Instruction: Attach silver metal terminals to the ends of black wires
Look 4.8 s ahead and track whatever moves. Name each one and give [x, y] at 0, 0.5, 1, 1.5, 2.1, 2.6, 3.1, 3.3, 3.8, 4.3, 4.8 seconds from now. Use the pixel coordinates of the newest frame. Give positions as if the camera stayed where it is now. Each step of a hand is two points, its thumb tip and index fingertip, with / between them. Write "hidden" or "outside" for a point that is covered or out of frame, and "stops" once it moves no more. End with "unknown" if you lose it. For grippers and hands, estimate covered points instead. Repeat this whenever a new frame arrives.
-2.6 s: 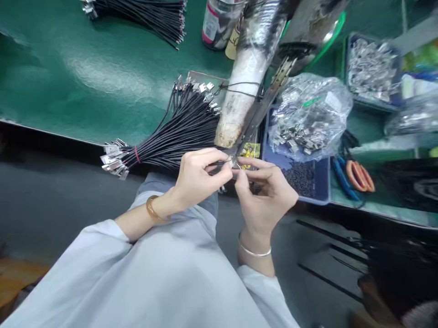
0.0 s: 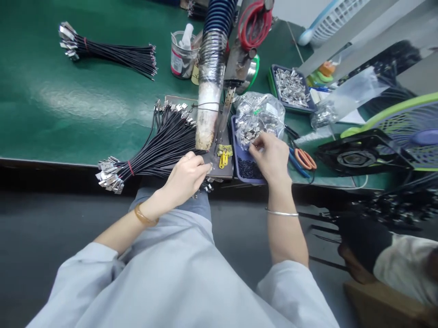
silver metal terminal: [252, 146] [223, 166] [215, 164] [223, 167] [215, 159] [215, 160] [217, 163] [217, 161] stops
left hand: [208, 167]/[209, 172] [212, 170]/[210, 174] [212, 168]/[211, 174] [209, 173]/[210, 177] [212, 161]/[215, 165] [212, 162]/[216, 165] [212, 166]/[217, 171] [210, 164]/[216, 168] [211, 161]/[216, 166] [213, 162]/[218, 167] [210, 161]/[213, 169]
right hand: [252, 146]/[256, 148] [224, 169]/[225, 172] [218, 172]/[215, 171] [223, 173]/[224, 174] [219, 168]/[218, 173] [217, 169]/[217, 177] [221, 166]/[221, 168] [220, 166]/[219, 170] stops

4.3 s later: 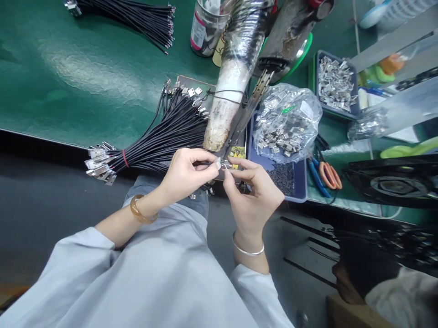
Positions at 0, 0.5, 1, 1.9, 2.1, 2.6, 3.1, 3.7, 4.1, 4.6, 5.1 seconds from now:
black wire: [201, 163] [202, 164] [202, 165] [199, 167] [200, 167] [203, 167] [201, 178] [198, 174] [198, 172] [198, 173] [202, 176]
silver metal terminal: [224, 164] [227, 162] [226, 163] [222, 167] [223, 164] [222, 164] [219, 184] [218, 175] stops
thin silver solder wire: [229, 169] hidden hidden hidden hidden hidden [287, 173] hidden hidden hidden hidden
left hand: [219, 165]/[224, 171] [216, 163]/[218, 173] [214, 165]/[222, 171] [214, 169]/[217, 169] [213, 166]/[219, 167] [214, 164]/[219, 167] [211, 183]/[216, 188] [209, 177]/[206, 184] [211, 174]/[208, 180] [211, 174]/[209, 183] [211, 175]/[209, 186]
right hand: [226, 170]/[226, 176] [226, 167]/[224, 173] [227, 171]/[227, 179] [223, 172]/[224, 179] [222, 169]/[222, 176] [222, 168]/[223, 176] [296, 176]/[285, 182] [263, 165]/[266, 169] [271, 159]/[270, 163] [225, 173]/[220, 176] [225, 173]/[219, 181]

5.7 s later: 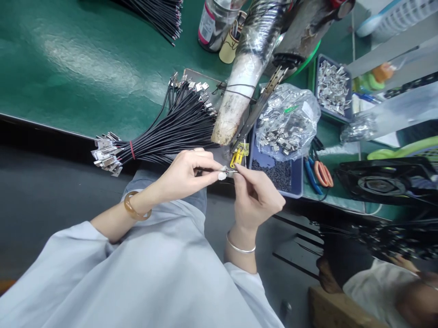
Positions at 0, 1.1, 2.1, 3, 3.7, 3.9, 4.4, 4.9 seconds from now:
black wire: [205, 170] [209, 161] [206, 179] [207, 163] hidden hidden hidden hidden
silver metal terminal: [229, 171] [229, 158] [227, 179] hidden hidden hidden hidden hidden
silver metal terminal: hidden hidden hidden [258, 164] [226, 161] [236, 163] [230, 159] [229, 158]
left hand: [222, 173]/[223, 179] [221, 157]/[223, 166] [219, 177]/[218, 184] [217, 164]/[219, 168] [222, 167]/[219, 174] [223, 167]/[219, 169] [225, 160]/[222, 170] [224, 157]/[218, 171]
right hand: [238, 171]/[235, 166] [233, 162]/[234, 165] unknown

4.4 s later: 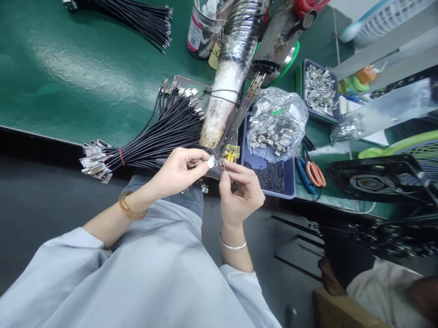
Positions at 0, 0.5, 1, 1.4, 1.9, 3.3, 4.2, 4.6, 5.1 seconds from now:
left hand: [215, 164]/[212, 174] [213, 161]/[208, 175] [213, 160]/[212, 171] [214, 159]/[214, 170] [214, 167]/[214, 175] [212, 165]/[215, 168] [210, 164]/[214, 166] [210, 163]/[211, 166] [209, 162]/[210, 165]

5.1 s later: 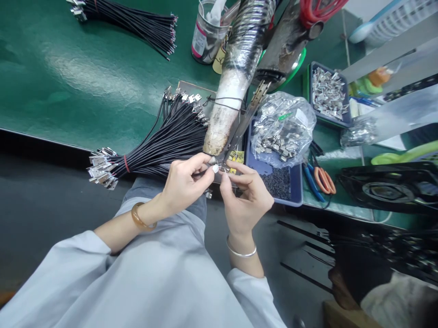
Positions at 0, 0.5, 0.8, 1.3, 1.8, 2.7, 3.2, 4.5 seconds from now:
left hand: [212, 168]/[213, 171] [212, 175]/[212, 180] [213, 175]/[213, 176] [213, 173]/[214, 174] [213, 172]/[215, 177] [216, 166]/[221, 173] [216, 168]/[222, 172] [215, 169]/[217, 171]
right hand: [223, 174]/[223, 180] [222, 174]/[220, 176] [229, 173]/[232, 178] [223, 177]/[221, 182] [223, 174]/[224, 180] [223, 170]/[223, 177] [225, 173]/[223, 181] [222, 171]/[220, 178]

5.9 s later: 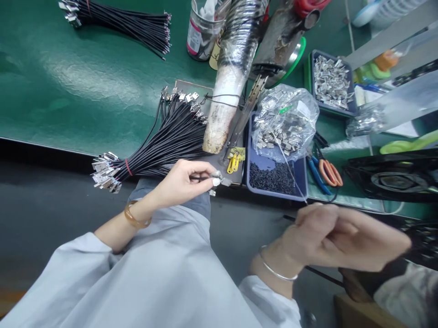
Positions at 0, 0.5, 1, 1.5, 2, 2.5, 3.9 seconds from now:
silver metal terminal: [219, 176] [216, 169] [222, 171] [223, 172] [223, 182] [219, 172] [222, 166]
thin silver solder wire: [290, 171] hidden hidden hidden hidden hidden [227, 170]
left hand: [219, 182]/[218, 184] [218, 177]/[215, 176] [213, 177]/[209, 181] [213, 178]/[208, 183] [215, 184]/[212, 188] [218, 176]/[220, 181] [216, 168]/[221, 174]
right hand: [306, 198]/[289, 202] [269, 160]/[278, 166] [226, 170]/[219, 178] [226, 171]/[221, 180] [227, 174]/[223, 182] [275, 189]/[282, 180] [230, 175]/[231, 180]

